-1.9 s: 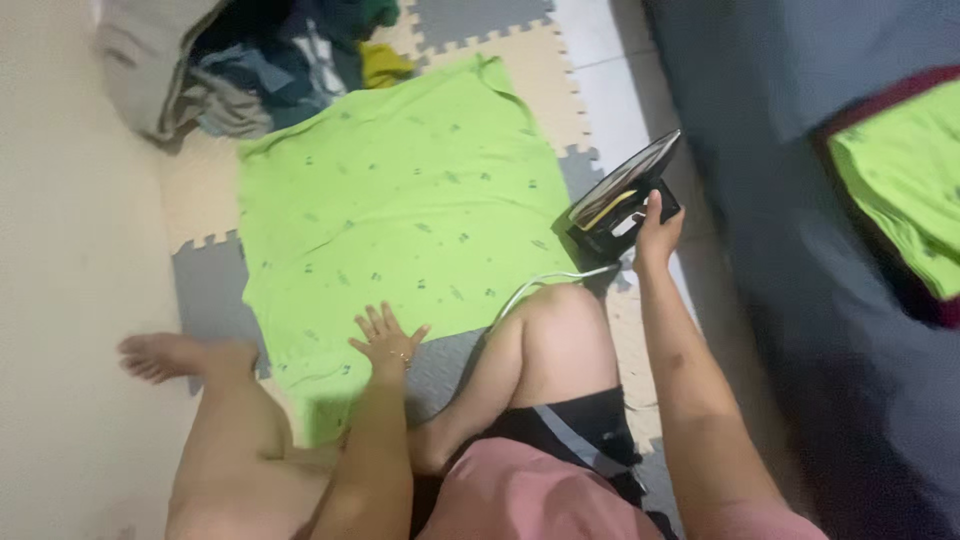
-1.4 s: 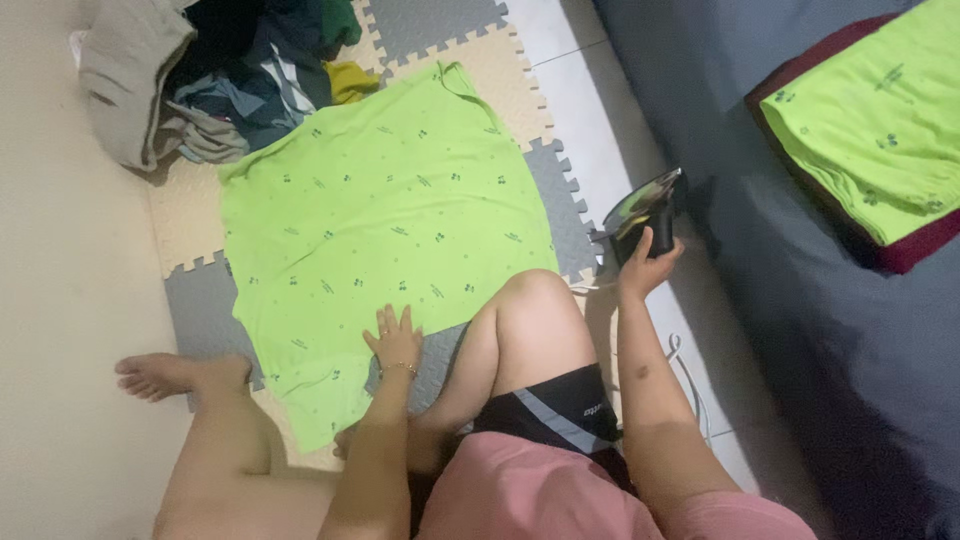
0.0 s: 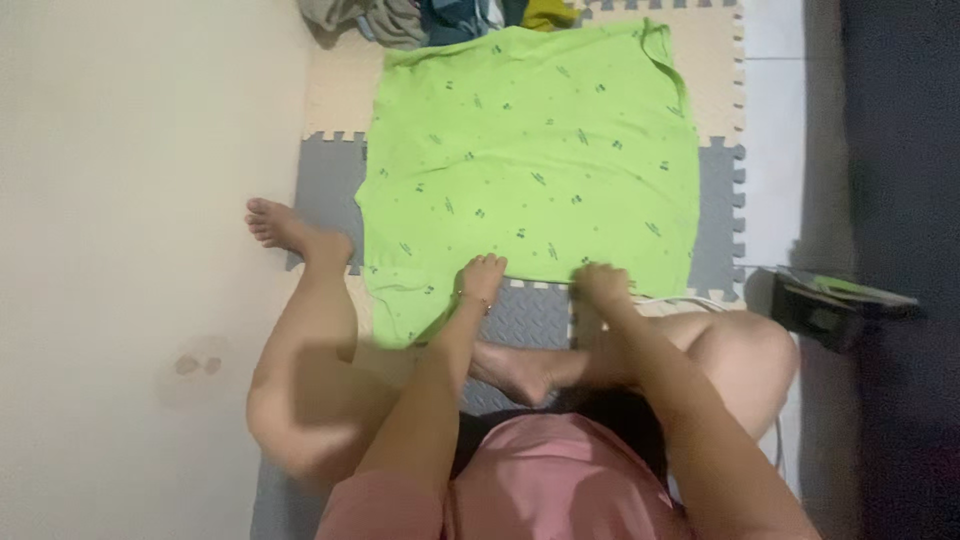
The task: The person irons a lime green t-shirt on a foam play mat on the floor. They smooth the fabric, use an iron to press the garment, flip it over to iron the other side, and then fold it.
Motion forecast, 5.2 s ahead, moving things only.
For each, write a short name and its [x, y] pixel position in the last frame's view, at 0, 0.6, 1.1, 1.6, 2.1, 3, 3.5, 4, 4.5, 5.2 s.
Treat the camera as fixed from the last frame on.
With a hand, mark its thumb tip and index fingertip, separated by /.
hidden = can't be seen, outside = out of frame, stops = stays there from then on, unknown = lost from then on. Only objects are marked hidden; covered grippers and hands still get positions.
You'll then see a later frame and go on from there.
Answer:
lime green printed t-shirt: [528, 165] [508, 165] [523, 159] [531, 142] [527, 143] [526, 135] [513, 127] [514, 130] [507, 131] [520, 130]
left hand: [494, 273]/[500, 263] [396, 290]/[397, 282] [372, 237]/[330, 204] [387, 161]/[383, 161] [361, 236]/[341, 235] [382, 172]/[379, 178] [374, 162]/[364, 159] [376, 219]/[368, 224] [360, 211]/[361, 212] [366, 215]/[366, 215]
right hand: [588, 299]/[587, 286] [671, 259]/[675, 263] [697, 285]/[698, 283] [690, 165]/[686, 177] [670, 187]/[693, 192] [434, 141]/[444, 109] [466, 118]/[474, 94] [711, 196]/[716, 197] [671, 193]/[687, 190] [655, 207]/[663, 201]

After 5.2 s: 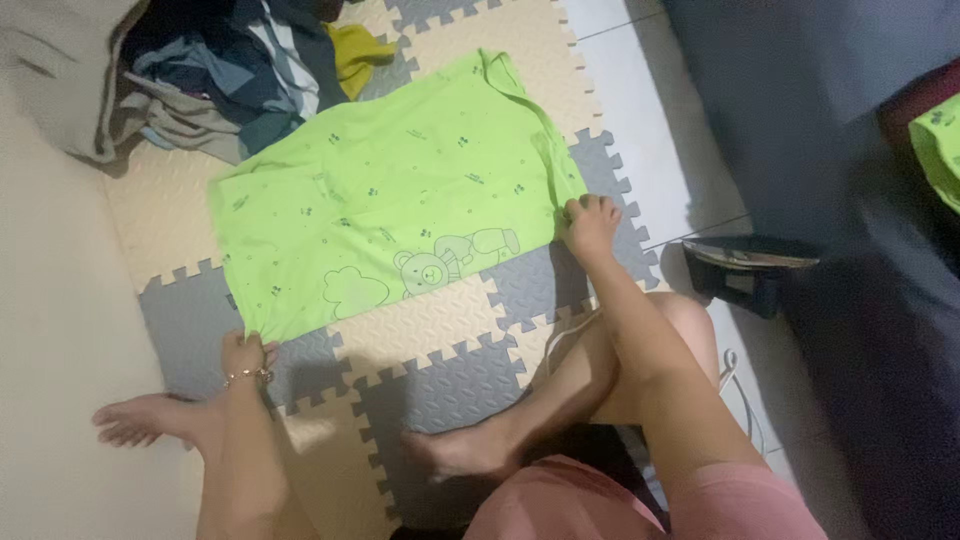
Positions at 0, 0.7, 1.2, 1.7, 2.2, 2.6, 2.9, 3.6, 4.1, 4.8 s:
lime green printed t-shirt: [398, 195] [424, 185] [425, 203] [422, 207] [428, 208] [434, 210] [430, 217] [410, 214] [412, 230] [412, 230]
black and silver clothes iron: [747, 270] [747, 270] [747, 270] [747, 270] [747, 270] [747, 270] [747, 270] [747, 270] [747, 270] [715, 256]
left hand: [255, 333]/[256, 330] [249, 338]/[201, 354] [223, 353]/[127, 424] [205, 356]/[115, 418] [239, 346]/[138, 407] [251, 339]/[183, 367] [347, 300]/[318, 288] [508, 283]/[515, 258] [514, 291]/[520, 270] [541, 300]/[542, 266]
right hand: [564, 223]/[570, 214] [596, 212]/[609, 208] [607, 225]/[614, 215] [607, 232]/[606, 226] [612, 231]/[615, 221] [622, 238]/[618, 229] [616, 202]/[619, 187] [551, 170]/[551, 163] [513, 234]/[518, 201] [712, 265]/[740, 261]

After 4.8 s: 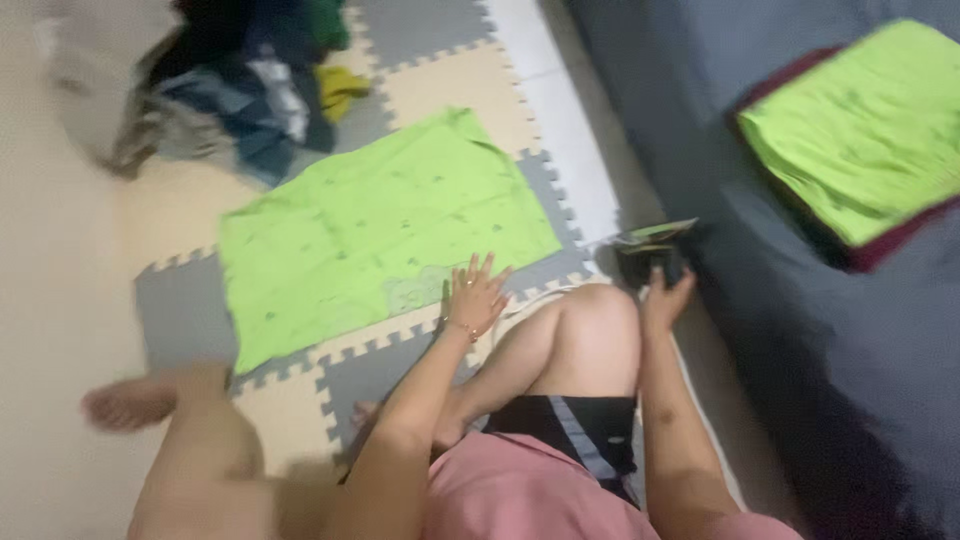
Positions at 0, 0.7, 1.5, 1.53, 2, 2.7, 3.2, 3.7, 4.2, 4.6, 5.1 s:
black and silver clothes iron: [655, 252] [432, 295] [461, 275] [462, 269] [476, 293] [523, 255] [536, 259] [573, 253] [467, 271] [390, 315] [412, 329]
left hand: [506, 298]/[507, 268] [401, 332]/[382, 313] [397, 333]/[380, 314] [397, 333]/[380, 314] [446, 304]/[415, 277] [455, 309]/[414, 275] [455, 308]/[412, 276] [451, 306]/[409, 271] [327, 349]/[284, 344] [328, 370]/[277, 358] [284, 367]/[263, 365]
right hand: [656, 263]/[681, 260] [413, 290]/[414, 271] [436, 257]/[444, 247] [436, 254]/[442, 242] [468, 274]/[464, 264] [503, 229]/[512, 220] [523, 235]/[530, 220] [561, 220]/[576, 208] [418, 283]/[437, 257] [320, 338]/[334, 316] [345, 353]/[352, 329]

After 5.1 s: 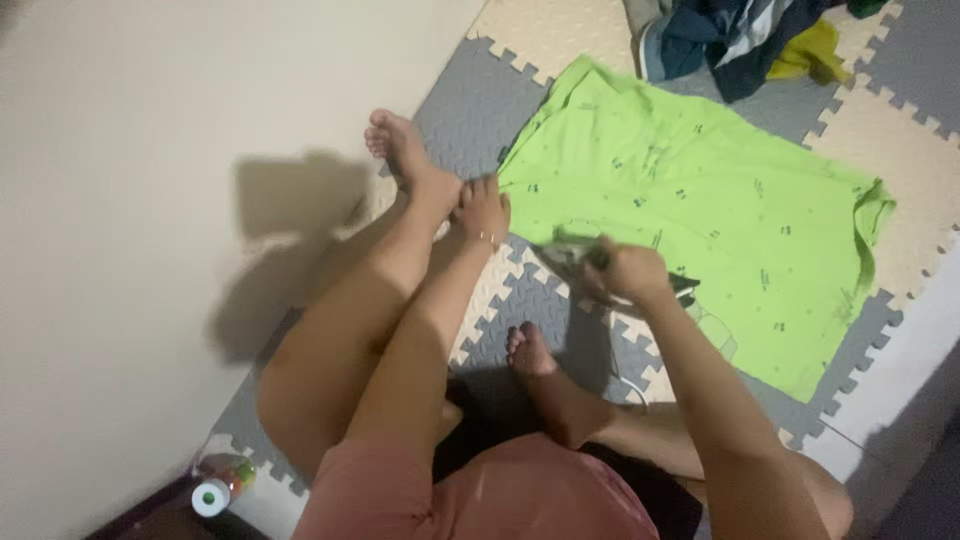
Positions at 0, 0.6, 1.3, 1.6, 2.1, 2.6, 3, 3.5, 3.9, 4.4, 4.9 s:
lime green printed t-shirt: [690, 218] [690, 218] [690, 218] [690, 218] [690, 218] [690, 218] [690, 218] [711, 222] [712, 217] [702, 217] [702, 218]
black and silver clothes iron: [612, 273] [599, 212] [588, 222] [589, 230] [769, 278] [891, 385] [862, 394] [886, 424] stops
left hand: [506, 195]/[494, 174] [539, 136]/[529, 123] [530, 145]/[525, 130] [512, 168]/[513, 167] [583, 229]/[594, 185] [700, 352]/[741, 330] [674, 315]/[708, 286] [598, 114]/[601, 88] [583, 76]/[575, 65] [534, 147]/[532, 137] [541, 170]/[539, 143]
right hand: [582, 260]/[604, 244] [573, 195]/[592, 182] [548, 211]/[556, 193] [549, 236]/[557, 213] [829, 297]/[846, 306] [940, 429]/[959, 447] [888, 423]/[955, 464] [730, 230]/[722, 234] [666, 125]/[674, 128] [636, 208]/[639, 203] [611, 231]/[619, 214]

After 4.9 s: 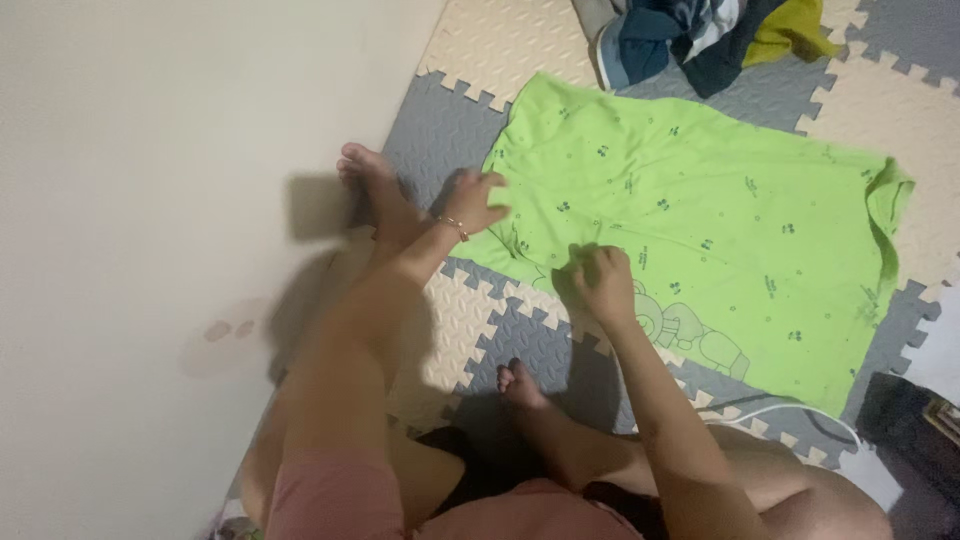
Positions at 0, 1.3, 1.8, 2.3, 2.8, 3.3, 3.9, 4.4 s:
lime green printed t-shirt: [678, 240] [690, 246] [691, 222] stops
black and silver clothes iron: [915, 432] [915, 432] [915, 432] [940, 440] [891, 357] [589, 235] [588, 207] [583, 191]
left hand: [507, 210]/[502, 185] [545, 210]/[550, 185] [711, 320]/[732, 279] [768, 415]/[812, 384] [547, 292]/[531, 255] [537, 266]/[518, 238] stops
right hand: [580, 269]/[585, 251] [614, 227]/[626, 218] outside outside/[919, 454] [910, 390]/[943, 371] [560, 231]/[588, 216] [554, 202]/[584, 184] [552, 176]/[584, 164]

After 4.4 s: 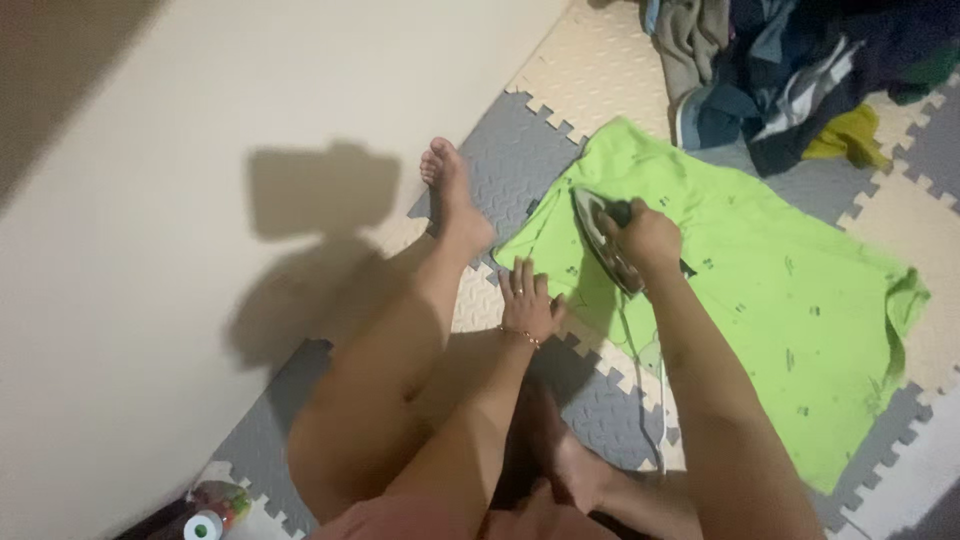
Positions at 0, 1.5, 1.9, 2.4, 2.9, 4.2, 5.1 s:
lime green printed t-shirt: [717, 293] [717, 293] [717, 293] [717, 293] [717, 293] [717, 293] [697, 309]
black and silver clothes iron: [618, 240] [610, 270] [610, 244] [626, 250] [625, 295] outside outside
left hand: [561, 296]/[541, 271] [556, 293]/[542, 275] [564, 299]/[557, 278] [563, 303]/[566, 283] [558, 304]/[562, 283] outside/[842, 533] [646, 176]/[663, 156]
right hand: [599, 217]/[629, 215] [578, 277]/[608, 260] [587, 221]/[618, 218] [605, 227]/[638, 227] [614, 273]/[642, 276] outside [907, 330]/[929, 340]

